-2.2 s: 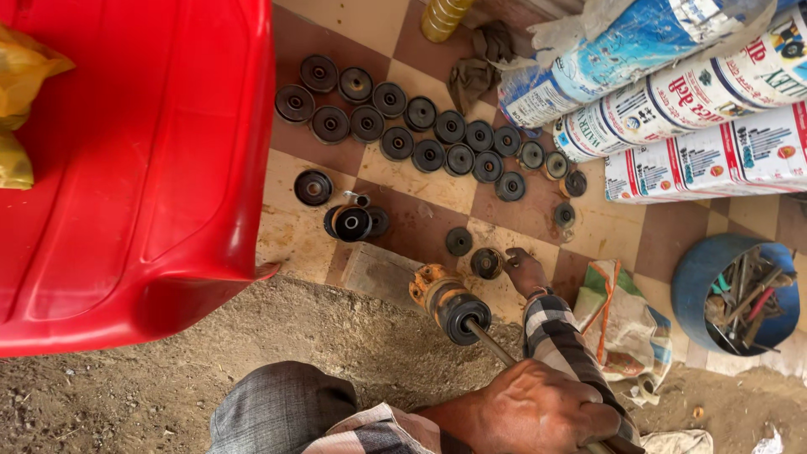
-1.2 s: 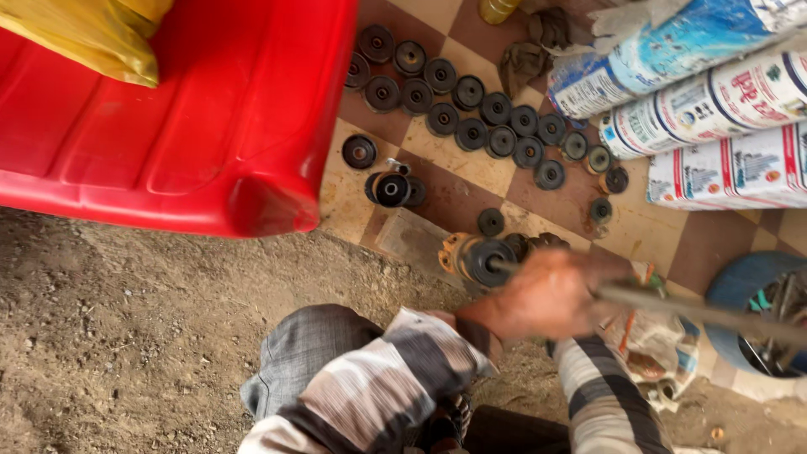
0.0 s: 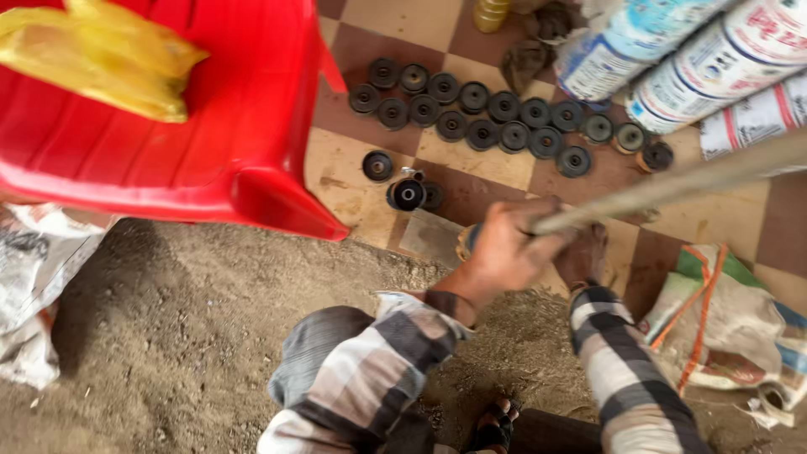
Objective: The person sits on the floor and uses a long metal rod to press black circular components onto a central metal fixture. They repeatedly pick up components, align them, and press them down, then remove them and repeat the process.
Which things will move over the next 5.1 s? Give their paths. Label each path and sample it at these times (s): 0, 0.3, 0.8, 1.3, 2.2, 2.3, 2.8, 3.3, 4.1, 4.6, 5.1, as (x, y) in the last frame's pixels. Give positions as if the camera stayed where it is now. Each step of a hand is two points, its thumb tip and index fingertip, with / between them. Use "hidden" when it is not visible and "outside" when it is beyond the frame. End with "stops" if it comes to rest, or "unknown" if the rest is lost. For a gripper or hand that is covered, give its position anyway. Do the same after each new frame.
long metal rod: (643, 195) (638, 206) (596, 148) (374, 127) (388, 38) (388, 34) (407, 51) (396, 53) (392, 54) (441, 68) (516, 99)
black cup-shaped housing with brownish rim: (558, 238) (561, 237) (567, 236) (604, 236) outside outside outside outside outside outside outside
left hand: (567, 229)/(570, 228) (588, 229)/(569, 235) (538, 225)/(551, 213) (511, 201)/(496, 222) (511, 181)/(495, 204) (513, 182)/(494, 205) (519, 194)/(495, 216) (514, 193)/(500, 213) (517, 194)/(495, 217) (541, 201)/(518, 222) (574, 222)/(572, 210)
right hand: (536, 218)/(559, 201) (566, 211)/(580, 195) (579, 275)/(580, 252) (566, 252)/(560, 218) (639, 209)/(740, 158) (653, 214)/(770, 162) (693, 223)/(787, 167) outside/(720, 187) outside/(702, 192) (775, 221)/(649, 213) (692, 216)/(599, 218)

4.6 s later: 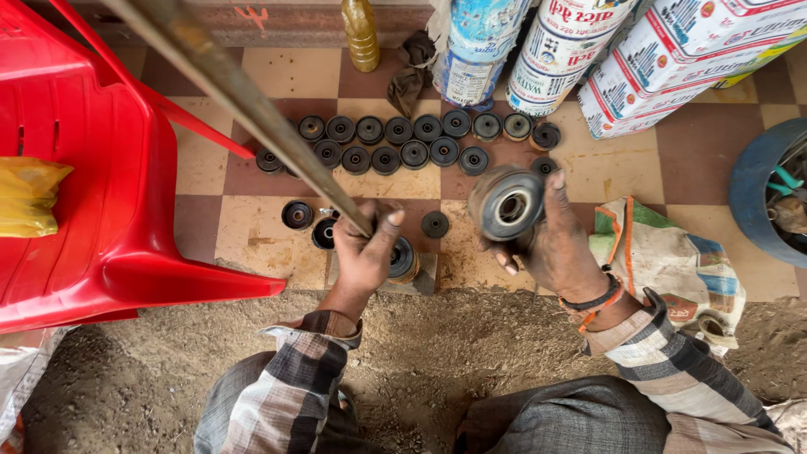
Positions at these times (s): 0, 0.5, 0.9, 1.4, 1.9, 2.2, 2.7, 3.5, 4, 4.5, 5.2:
long metal rod: (265, 126) (339, 134) (323, 143) (240, 181) (216, 265) (221, 308) (234, 198) (239, 225) (272, 308) (270, 254) (276, 244)
black cup-shaped housing with brownish rim: (508, 204) (460, 218) (465, 207) (501, 256) (503, 249) (505, 244) (508, 235) (540, 253) (543, 256) stops
flat dark impeller disc: (435, 224) (435, 224) (435, 224) (435, 224) (435, 224) (437, 218) (504, 235) (537, 253) hidden hidden hidden
black cup-shaped housing: (473, 160) (473, 160) (473, 160) (473, 160) (473, 160) (473, 160) (473, 160) (473, 160) (473, 160) (481, 231) (479, 230)
black impeller disc with hub: (473, 159) (473, 159) (473, 159) (473, 159) (473, 159) (473, 159) (473, 159) (473, 159) (473, 159) (481, 231) (496, 217)
left hand: (399, 211)/(390, 234) (428, 222)/(425, 212) (411, 211)/(406, 222) (387, 221)/(377, 243) (394, 236)/(394, 246) (386, 251)/(388, 260) (387, 222)/(385, 237) (381, 226)/(382, 241) (382, 255)/(387, 263) (370, 233)/(376, 244) (380, 226)/(380, 236)
right hand: (567, 176)/(490, 195) (514, 190)/(459, 211) (501, 188)/(476, 196) (490, 275)/(502, 248) (444, 232)/(436, 213) (432, 228)/(429, 213) (516, 232)/(499, 213) (535, 251)/(540, 239) (478, 186)/(465, 159) (491, 231)/(490, 222) (499, 214)/(493, 210)

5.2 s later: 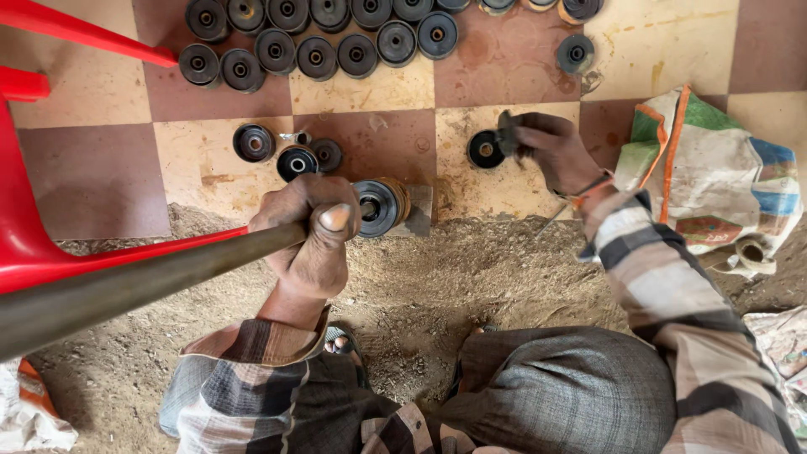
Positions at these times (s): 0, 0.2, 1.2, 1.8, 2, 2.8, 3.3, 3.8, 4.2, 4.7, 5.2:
long metal rod: (177, 270) (165, 266) (115, 207) (55, 60) (118, 43) (292, 44) (346, 55) (345, 58) (363, 50) (385, 33) (406, 41)
black impeller disc with hub: (507, 132) (529, 142) (509, 148) (609, 102) (611, 137) (442, 178) (448, 177) (445, 177) (453, 177) (503, 152) (551, 127)
left hand: (338, 217)/(346, 216) (341, 212)/(347, 218) (330, 192)/(330, 214) (364, 182)/(350, 210) (370, 180)/(366, 201) (407, 186)/(401, 178) (410, 181)/(417, 176) (410, 172)/(416, 169) (414, 176)/(422, 169) (412, 173)/(400, 178) (421, 179)/(411, 184)
right hand: (512, 131)/(503, 123) (568, 138)/(521, 121) (504, 177)/(520, 125) (667, 115)/(613, 91) (686, 107)/(618, 104) (477, 188)/(479, 200) (478, 205)/(485, 202) (505, 188)/(485, 202) (486, 189)/(447, 159) (539, 169)/(497, 133) (602, 166)/(574, 110)

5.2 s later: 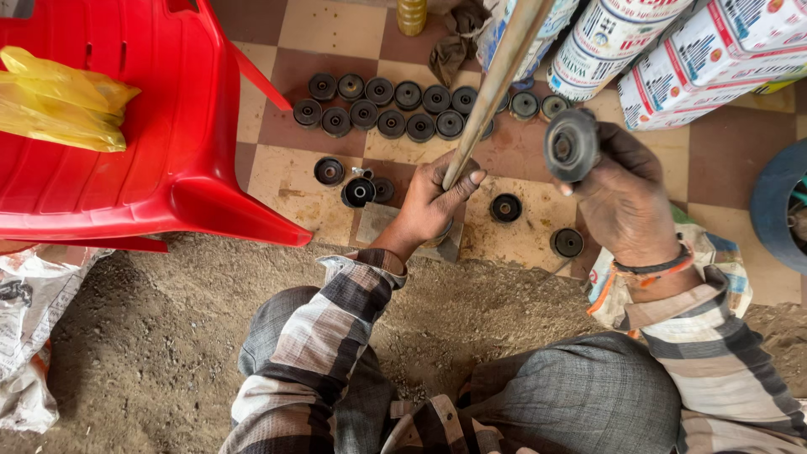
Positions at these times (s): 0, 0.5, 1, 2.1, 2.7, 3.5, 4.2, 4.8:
long metal rod: (492, 95) (499, 93) (516, 106) (504, 107) (473, 153) (322, 163) (323, 189) (312, 182)
black impeller disc with hub: (570, 146) outside outside (449, 186) (445, 203) (440, 221) stops
thin metal strip: (561, 266) (561, 266) (561, 266) hidden hidden hidden (567, 269) (562, 282)
left hand: (483, 177)/(473, 183) (482, 170)/(468, 184) (493, 167)/(477, 183) (423, 164)/(418, 112) (465, 187)/(455, 162) (437, 225)/(433, 211) (423, 226)/(420, 216) (428, 223)/(426, 217)
right hand: (599, 160)/(584, 134) outside outside (442, 194)/(453, 168) (445, 212)/(450, 176) (461, 211)/(462, 179) (552, 267)/(569, 264) (547, 278)/(547, 276)

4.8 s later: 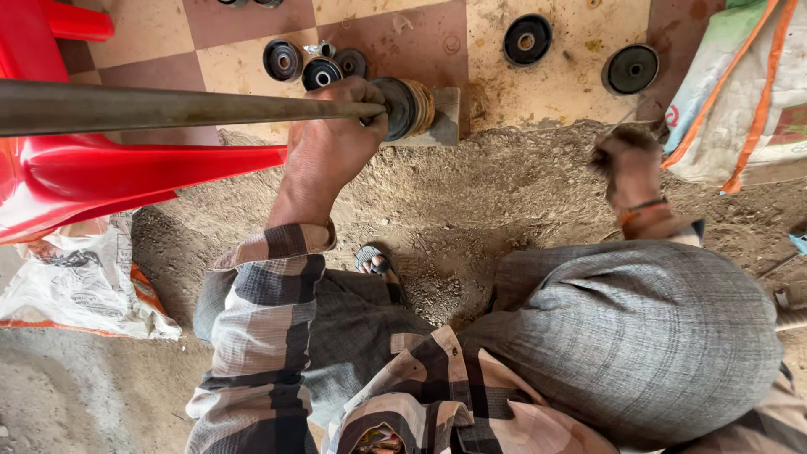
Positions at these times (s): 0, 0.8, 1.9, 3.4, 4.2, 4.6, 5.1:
long metal rod: (195, 108) (150, 112) (155, 98) (100, 116) outside (195, 77) (232, 102)
black cup-shaped housing: (527, 39) (527, 39) (527, 39) outside (720, 24) outside (800, 90)
thin metal strip: (618, 136) (423, 109) (429, 155) hidden hidden (578, 92) (578, 92)
left hand: (383, 113)/(379, 104) (388, 111)/(381, 105) (389, 114)/(381, 108) (384, 114)/(377, 98) (395, 103)/(383, 93) (382, 115)/(377, 96) (369, 118)/(360, 97)
right hand: (598, 132)/(599, 129) (439, 145)/(441, 141) (431, 162)/(433, 160) outside (736, 25)/outside outside outside

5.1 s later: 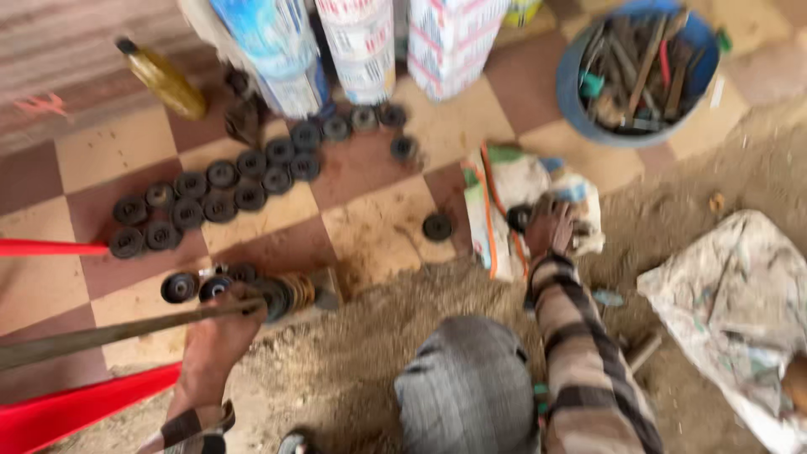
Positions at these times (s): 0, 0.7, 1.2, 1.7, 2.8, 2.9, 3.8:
long metal rod: (139, 328) (142, 337) (135, 338) (51, 281) (213, 150) (189, 167) (232, 173)
black cup-shaped housing: (521, 218) (537, 201) (483, 244) (409, 198) (177, 259) (237, 267) (295, 288)
left hand: (262, 311)/(252, 298) (264, 308)/(260, 302) (266, 308)/(262, 300) (272, 293)/(267, 288) (258, 280)/(241, 277) (205, 272)/(202, 256) (218, 281)/(204, 262)
right hand: (530, 189)/(541, 176) (513, 209)/(545, 173) (455, 247)/(486, 214) (424, 237)/(409, 161) (208, 312)/(129, 228) (253, 310)/(206, 244) (287, 319)/(283, 257)

